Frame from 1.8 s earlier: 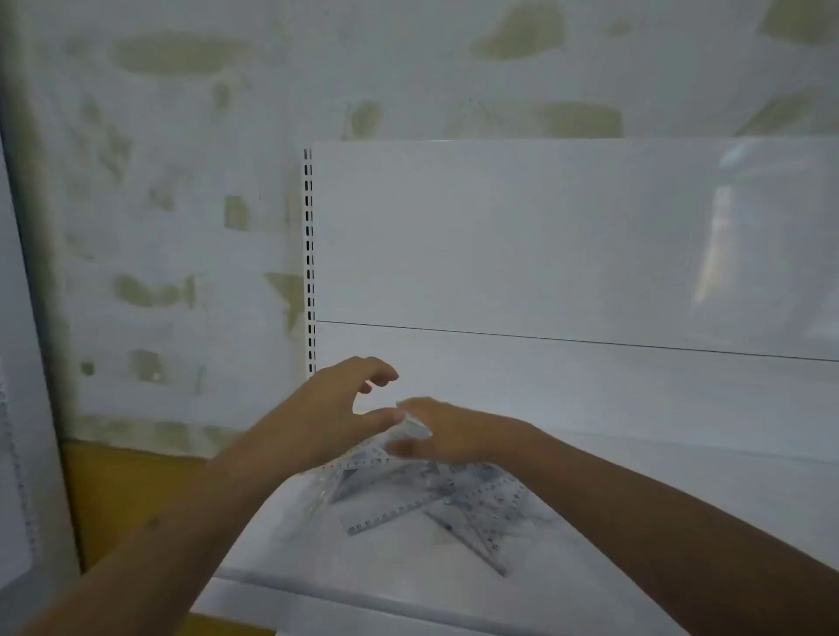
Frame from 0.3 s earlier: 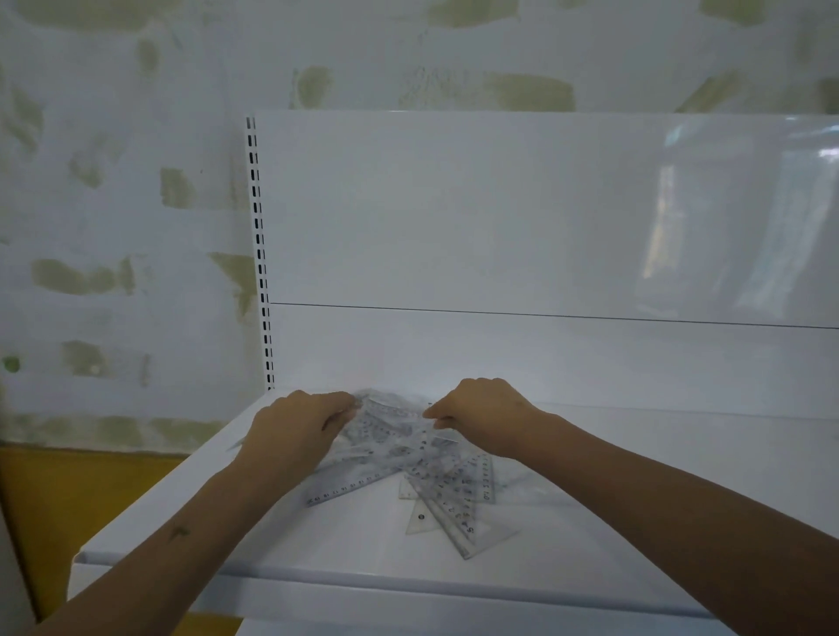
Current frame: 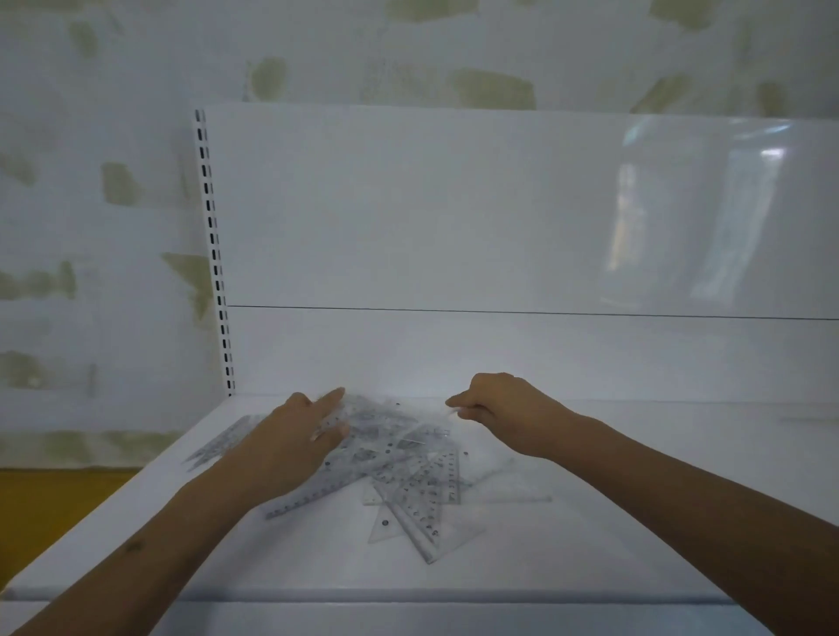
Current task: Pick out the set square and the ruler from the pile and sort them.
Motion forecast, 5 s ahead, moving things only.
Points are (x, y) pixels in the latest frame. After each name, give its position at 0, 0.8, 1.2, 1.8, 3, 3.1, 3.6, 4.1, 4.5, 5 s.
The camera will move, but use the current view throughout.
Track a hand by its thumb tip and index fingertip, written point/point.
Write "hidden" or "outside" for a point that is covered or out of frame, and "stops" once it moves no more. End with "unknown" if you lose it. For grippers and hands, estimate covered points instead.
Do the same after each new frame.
clear set square with black numbers: hidden (707, 444) outside outside outside outside outside outside stops
small clear set square: (439, 422) outside outside outside outside outside outside hidden hidden hidden
left hand: (345, 417)/(347, 379) (721, 480)/(711, 411) outside outside outside outside outside outside (620, 616)/(616, 559) (390, 508)/(324, 434)
right hand: (458, 405)/(444, 401) outside outside outside outside outside outside outside (802, 545)/(747, 495) (450, 498)/(420, 429)

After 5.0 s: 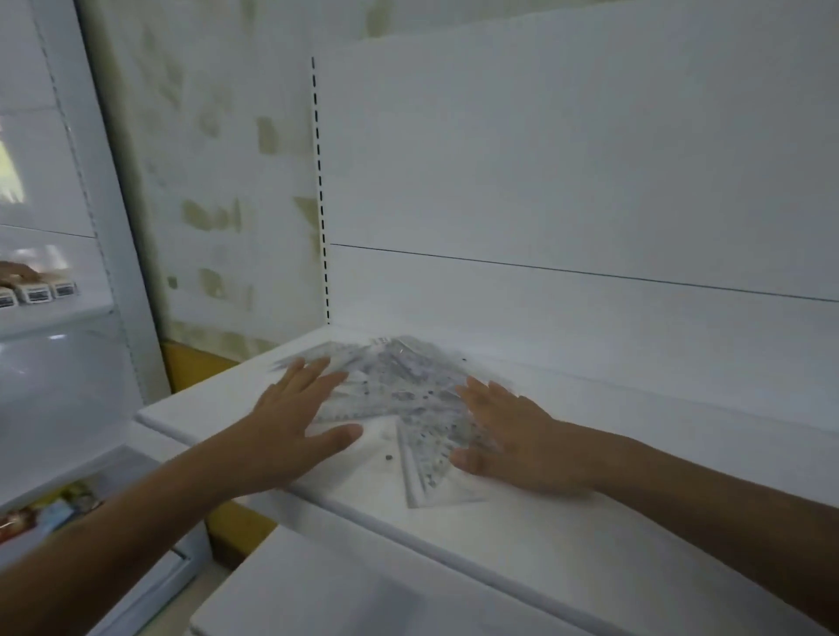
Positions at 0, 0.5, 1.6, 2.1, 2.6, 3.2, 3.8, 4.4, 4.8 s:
faint clear set square with dot: hidden hidden (398, 348) (612, 388) outside outside outside outside outside
small clear set square with dot: hidden hidden (503, 344) (817, 397) hidden outside outside outside outside
left hand: (357, 435)/(354, 363) (364, 372)/(373, 376) (393, 363)/(402, 344) (589, 402)/(613, 369) outside outside outside outside outside
right hand: (454, 455)/(457, 383) (437, 384)/(443, 358) (513, 372)/(519, 342) outside unknown

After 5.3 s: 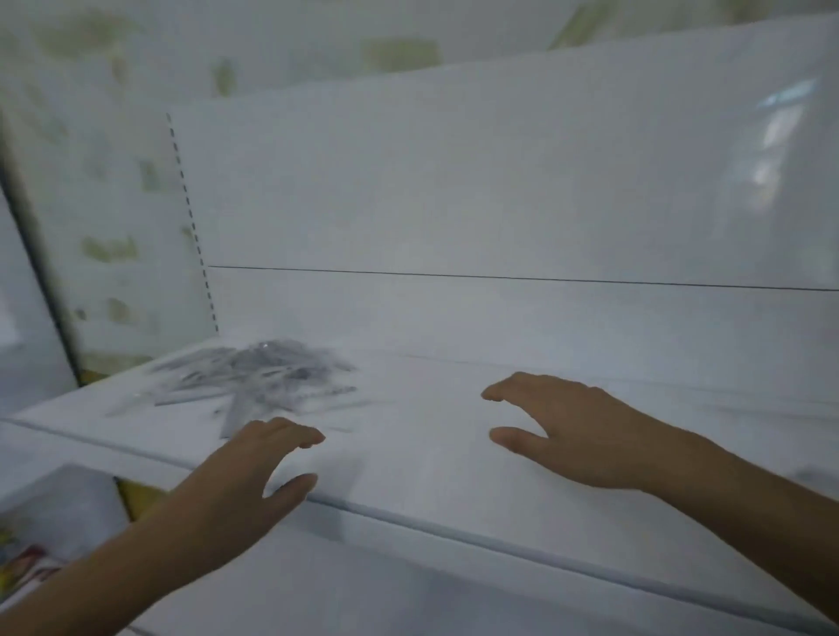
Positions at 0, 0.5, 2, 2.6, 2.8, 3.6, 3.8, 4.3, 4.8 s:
short clear ruler: hidden hidden hidden hidden hidden (287, 308) (286, 319) (282, 336) (286, 328)
left hand: (318, 478)/(330, 447) (161, 412)/(155, 367) (276, 360)/(286, 363) (272, 352)/(277, 359) (273, 349)/(276, 352) (254, 316)/(279, 303) (247, 322)/(284, 317) (255, 337)/(287, 329) (267, 330)/(280, 320)
right hand: (489, 425)/(473, 386) (290, 431)/(303, 371) (334, 375)/(329, 363) (359, 356)/(344, 361) (304, 350)/(307, 354) (324, 371)/(329, 368) (335, 373)/(335, 364) (316, 373)/(325, 358) (320, 358)/(326, 364)

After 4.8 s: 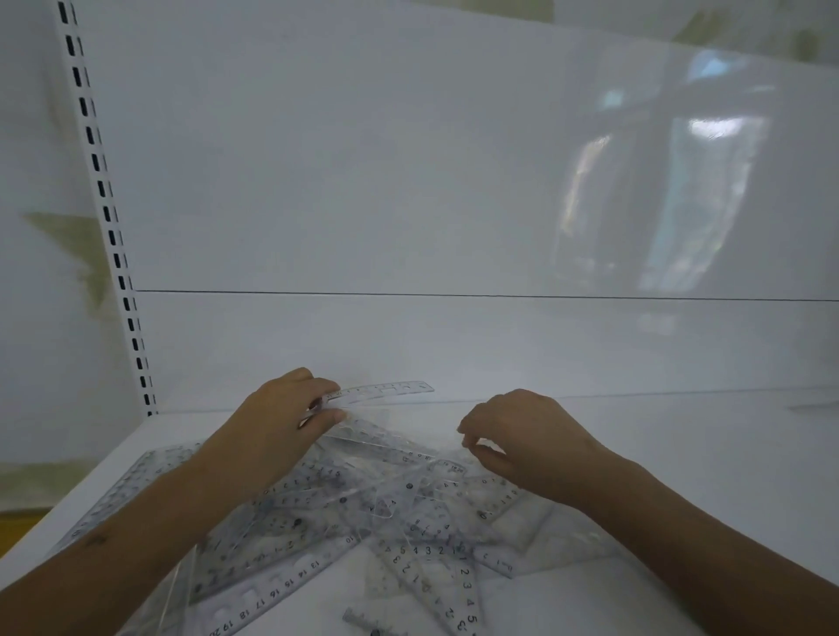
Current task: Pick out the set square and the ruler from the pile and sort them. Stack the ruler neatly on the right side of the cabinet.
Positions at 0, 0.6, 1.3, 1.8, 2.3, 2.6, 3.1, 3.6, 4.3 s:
short clear ruler: (374, 392) (373, 384) outside outside outside outside (828, 407) hidden hidden
clear stencil ruler: hidden (400, 444) outside outside outside outside (805, 397) (817, 406) (835, 405)
left hand: (346, 402)/(348, 380) (346, 425)/(332, 409) outside unknown
right hand: (467, 436)/(460, 440) (469, 450)/(425, 436) outside unknown

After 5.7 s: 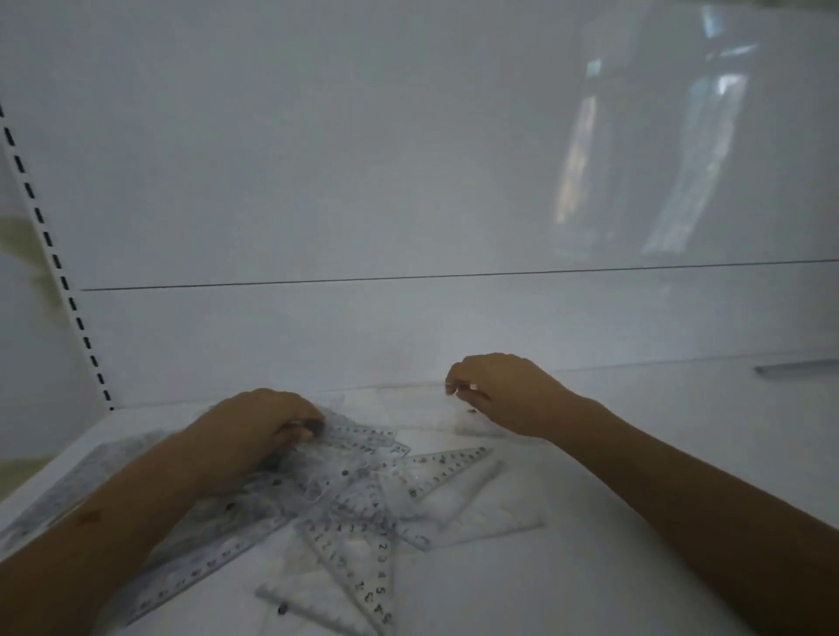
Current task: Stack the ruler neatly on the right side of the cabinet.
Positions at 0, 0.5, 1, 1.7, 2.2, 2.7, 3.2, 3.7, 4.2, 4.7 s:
clear ruler with black numbers: hidden hidden (344, 380) (684, 386) outside outside outside (800, 369) hidden hidden
clear stencil ruler: (419, 400) (413, 405) (456, 394) outside outside outside outside (784, 368) (793, 369) (793, 369)
left hand: (322, 430)/(330, 425) (288, 421)/(325, 408) (312, 408)/(330, 368) (626, 420)/(652, 395) outside (826, 376)/(804, 366) (814, 369)/(803, 355) (778, 385)/(733, 373) (780, 411)/(732, 389) (716, 553)/(633, 515)
right hand: (463, 385)/(449, 391) (465, 402)/(436, 392) (485, 390)/(469, 371) outside outside outside outside outside/(816, 360) outside/(810, 344) (838, 478)/(765, 448)

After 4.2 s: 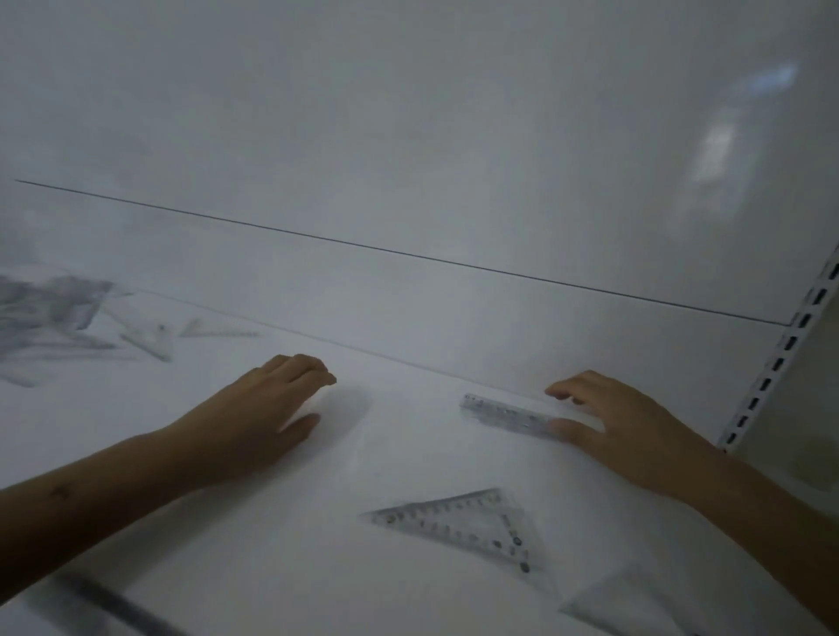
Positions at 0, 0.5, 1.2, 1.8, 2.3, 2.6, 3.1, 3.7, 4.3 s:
clear ruler with black markings: hidden hidden hidden hidden (105, 298) (65, 263) (82, 247) (195, 294) (481, 407)
clear stencil ruler: hidden hidden hidden (154, 308) (158, 338) (130, 325) (117, 314) (151, 419) outside
left hand: (320, 413)/(335, 384) outside outside (58, 290)/(93, 291) (62, 294)/(93, 283) (6, 268)/(75, 258) (59, 274)/(71, 251) (159, 307)/(186, 293) (433, 412)/(453, 397)
right hand: (545, 417)/(541, 393) (119, 430)/(141, 394) (47, 307)/(97, 290) (178, 334)/(171, 321) (171, 319)/(164, 305) (145, 320)/(144, 309) (125, 311)/(137, 289) (150, 434)/(184, 397) outside

